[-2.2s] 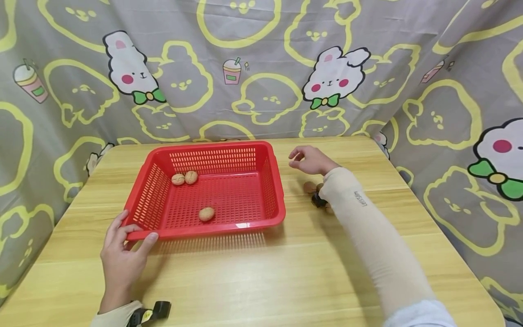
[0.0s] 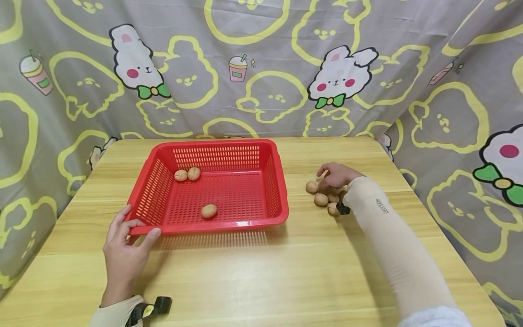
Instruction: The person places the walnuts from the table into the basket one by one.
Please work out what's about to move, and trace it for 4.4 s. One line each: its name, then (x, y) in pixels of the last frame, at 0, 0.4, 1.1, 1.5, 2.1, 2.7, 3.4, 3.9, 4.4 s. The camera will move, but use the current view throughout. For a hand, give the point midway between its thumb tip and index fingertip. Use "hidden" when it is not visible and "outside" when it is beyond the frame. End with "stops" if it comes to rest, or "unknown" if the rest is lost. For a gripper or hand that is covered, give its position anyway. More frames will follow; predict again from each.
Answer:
brown walnut: (323, 184) (323, 180) (316, 167) (309, 159) (299, 152) (286, 148) (271, 145) (260, 143) (245, 145)
right hand: (320, 183) (320, 178) (312, 167) (304, 158) (295, 155) (282, 151) (268, 150) (255, 147) (239, 150)

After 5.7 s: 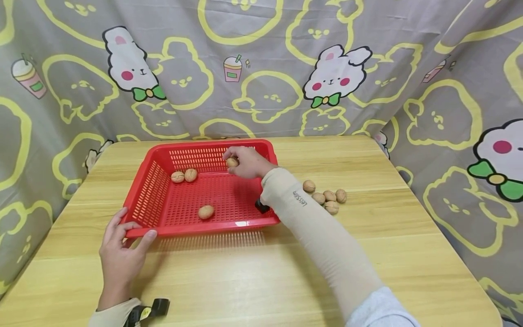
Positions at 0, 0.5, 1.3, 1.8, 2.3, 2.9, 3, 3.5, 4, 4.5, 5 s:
brown walnut: (232, 163) (229, 174) (231, 219) stops
right hand: (225, 165) (226, 169) (233, 157) (250, 150) (274, 148) (295, 159) (296, 162) (303, 175) (306, 182) stops

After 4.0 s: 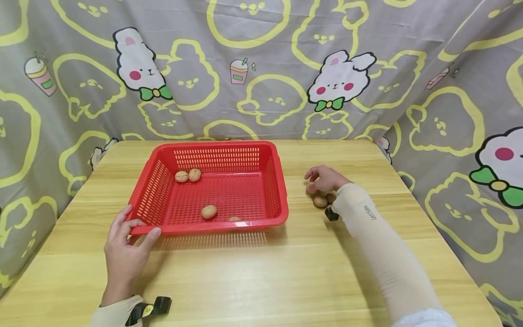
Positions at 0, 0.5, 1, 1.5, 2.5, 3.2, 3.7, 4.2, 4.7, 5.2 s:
brown walnut: (311, 189) (310, 186) (305, 183) (305, 182) (306, 170) (300, 165) (296, 160) (289, 155) (277, 150) (267, 148)
right hand: (308, 185) (308, 185) (307, 182) (306, 181) (303, 173) (296, 167) (292, 162) (283, 156) (270, 152) (259, 150)

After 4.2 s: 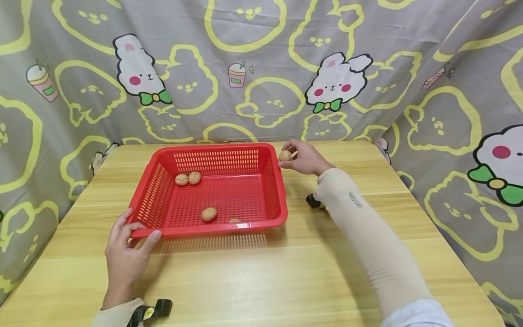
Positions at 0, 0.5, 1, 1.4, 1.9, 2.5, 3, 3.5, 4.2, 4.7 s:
brown walnut: (285, 156) (273, 152) (263, 150) (252, 151) (243, 155) (238, 167) (240, 175) (224, 210) stops
right hand: (281, 158) (269, 154) (257, 152) (245, 153) (237, 158) (236, 170) (236, 178) (235, 178) (235, 173) (240, 164)

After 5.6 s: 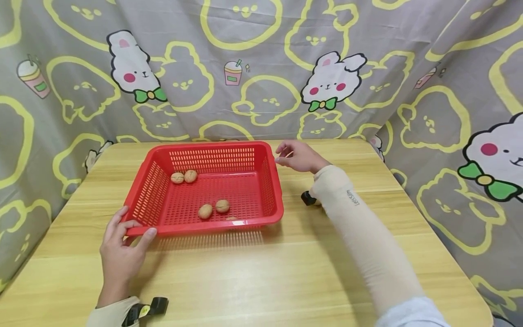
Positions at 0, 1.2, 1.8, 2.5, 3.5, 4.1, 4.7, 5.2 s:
brown walnut: (337, 196) (337, 196) (337, 196) (338, 194) (336, 182) (328, 168) (315, 162) (304, 159)
right hand: (277, 157) (325, 171) (335, 183) (335, 195) (334, 181) (325, 167) (312, 162) (300, 160)

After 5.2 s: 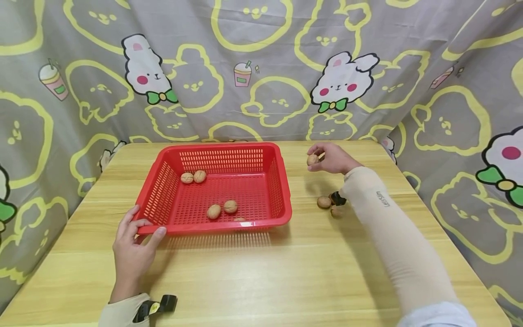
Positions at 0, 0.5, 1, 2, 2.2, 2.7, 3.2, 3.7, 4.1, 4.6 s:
brown walnut: (313, 161) (301, 160) (292, 157) (272, 152) (267, 153) (256, 153) (247, 158) (245, 168) (246, 171) (244, 198)
right hand: (309, 162) (297, 163) (287, 160) (265, 155) (260, 155) (249, 155) (241, 160) (240, 170) stops

